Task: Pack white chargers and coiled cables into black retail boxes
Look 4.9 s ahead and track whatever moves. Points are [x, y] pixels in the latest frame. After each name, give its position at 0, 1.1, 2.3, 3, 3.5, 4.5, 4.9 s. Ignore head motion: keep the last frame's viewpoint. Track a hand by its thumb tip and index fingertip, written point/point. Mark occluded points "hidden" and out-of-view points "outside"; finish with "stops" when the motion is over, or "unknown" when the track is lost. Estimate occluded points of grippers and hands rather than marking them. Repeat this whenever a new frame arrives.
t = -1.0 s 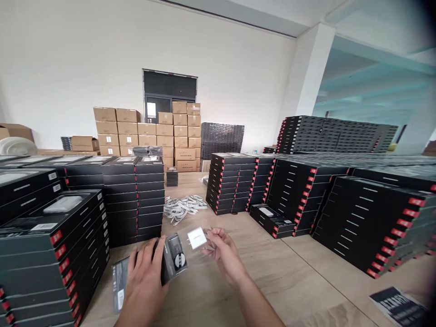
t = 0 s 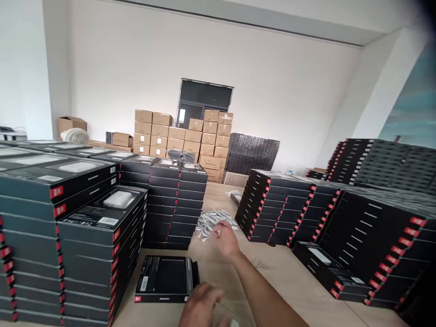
coiled white cable: [217, 233] [227, 311] [219, 297] [214, 298] [218, 320] [214, 306] [207, 294]
right hand: [211, 230]/[212, 230] [245, 279]/[236, 287] [230, 289]/[227, 303] [224, 292]/[220, 292] [224, 296]/[216, 290] [228, 299]/[230, 324] [227, 298]/[224, 313]

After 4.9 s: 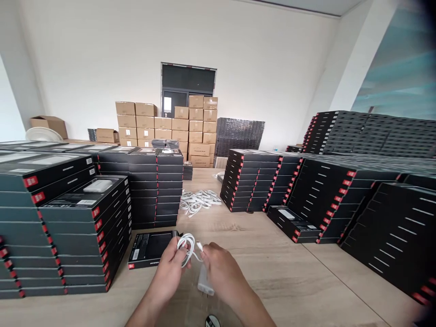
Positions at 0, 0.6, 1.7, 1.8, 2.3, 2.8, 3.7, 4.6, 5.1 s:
clear tray with white charger: [208, 297] [208, 297] [208, 297] [208, 297] [208, 297] [208, 297] [202, 247] [185, 234] [181, 236]
coiled white cable: [187, 249] [186, 252] [185, 258] [186, 259] [196, 272] [197, 262] [226, 248] [193, 250] [188, 253]
left hand: [191, 243]/[191, 250] [189, 250]/[187, 256] [185, 256]/[190, 259] [187, 257]/[191, 260] [201, 261]/[205, 257] [202, 255]/[205, 257] [198, 257]/[189, 241] [187, 244]/[184, 233] [187, 243]/[182, 235]
right hand: [203, 250]/[202, 261] [205, 267]/[198, 267] [191, 255]/[189, 259] [190, 254]/[189, 261] [195, 238]/[191, 236] [198, 237]/[191, 246] [231, 225]/[225, 221] [212, 236]/[203, 222] [195, 248]/[193, 231]

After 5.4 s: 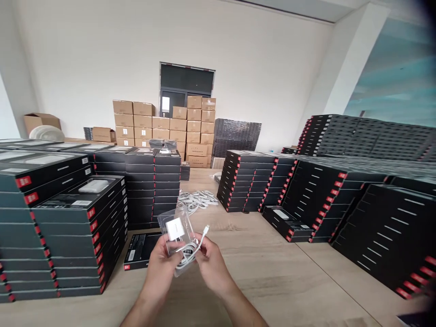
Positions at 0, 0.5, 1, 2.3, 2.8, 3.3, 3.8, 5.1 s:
black retail box: [143, 251] [143, 251] [143, 251] [143, 251] [143, 251] [143, 251] [143, 251] [170, 263]
clear tray with white charger: [179, 240] [173, 242] [183, 249] [182, 255] [173, 252] [174, 253] [197, 275] [202, 224]
coiled white cable: [187, 255] [181, 258] [188, 267] [185, 276] [176, 272] [177, 271] [196, 297] [189, 226]
left hand: [187, 247]/[181, 236] [178, 243]/[175, 223] [189, 250]/[186, 229] [188, 257]/[188, 234] [180, 252]/[178, 230] [180, 250]/[178, 230] [180, 252]/[178, 226] [176, 280]/[186, 236]
right hand: [190, 248]/[187, 234] [196, 241]/[194, 233] [194, 241]/[197, 243] [194, 248]/[186, 236] [192, 259]/[183, 230] [190, 252]/[182, 231] [206, 243]/[201, 232] [218, 231]/[223, 217]

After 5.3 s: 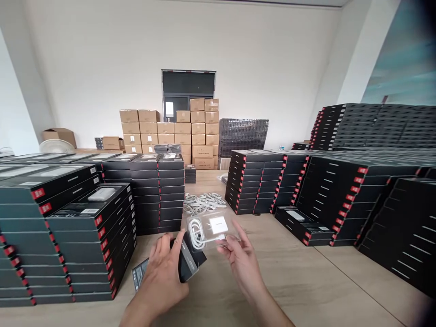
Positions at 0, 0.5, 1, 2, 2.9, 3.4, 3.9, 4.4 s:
black retail box: [170, 265] [172, 267] [168, 264] [182, 268] [206, 267] [206, 268] [207, 270] [206, 276]
clear tray with white charger: [208, 229] [212, 229] [207, 239] [207, 250] [205, 267] [205, 267] [206, 269] [205, 277]
coiled white cable: [196, 233] [200, 234] [197, 249] hidden hidden hidden hidden hidden
left hand: [179, 280]/[185, 230] [176, 287]/[186, 235] [175, 281]/[183, 230] [181, 294]/[192, 237] [190, 255]/[191, 240] [192, 253]/[194, 238] [192, 254]/[199, 247] [195, 255]/[202, 255]
right hand: [227, 234]/[233, 220] [227, 233]/[232, 220] [226, 235]/[229, 220] [216, 257]/[213, 240] [219, 251]/[220, 245] [219, 248]/[219, 245] [224, 257]/[219, 250] [220, 256]/[210, 258]

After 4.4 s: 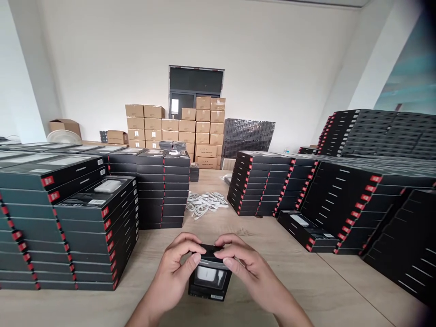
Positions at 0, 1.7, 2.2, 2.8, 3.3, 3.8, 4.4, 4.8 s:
black retail box: [211, 274] [82, 178] [91, 180] [101, 182] stops
black retail box: [307, 226] [307, 226] [307, 226] [307, 226] [259, 229] [188, 252] [177, 259] [184, 266]
right hand: [225, 256]/[215, 257] [83, 197]/[98, 162] [88, 204]/[83, 180] [238, 214]/[235, 201] [268, 244]/[261, 229] [195, 257]/[192, 235] [201, 269]/[194, 240] [214, 265]/[205, 239]

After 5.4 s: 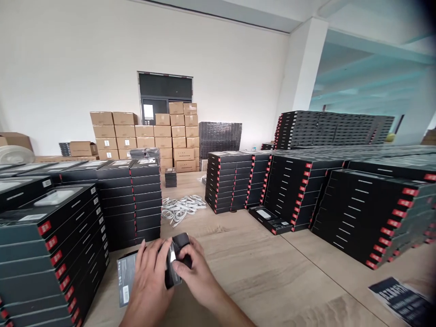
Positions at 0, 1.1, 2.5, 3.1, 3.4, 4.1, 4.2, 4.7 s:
black retail box: [150, 269] [129, 279] stops
clear tray with white charger: hidden [191, 285] [189, 309] stops
coiled white cable: hidden [184, 210] [172, 262] [170, 263] [168, 265] [174, 268] [171, 269] [171, 267]
left hand: [162, 271]/[171, 238] [195, 293]/[200, 280] [174, 264]/[180, 256] [167, 255]/[175, 265] [171, 257]/[178, 263] [180, 270]/[184, 263] [177, 271]/[180, 260] [174, 266]/[175, 265]
right hand: [175, 260]/[178, 260] [177, 213]/[177, 209] [185, 239]/[185, 246] [181, 243]/[181, 249] [174, 257]/[171, 267] [189, 235]/[191, 246] [188, 236]/[191, 246] [188, 248]/[192, 223]

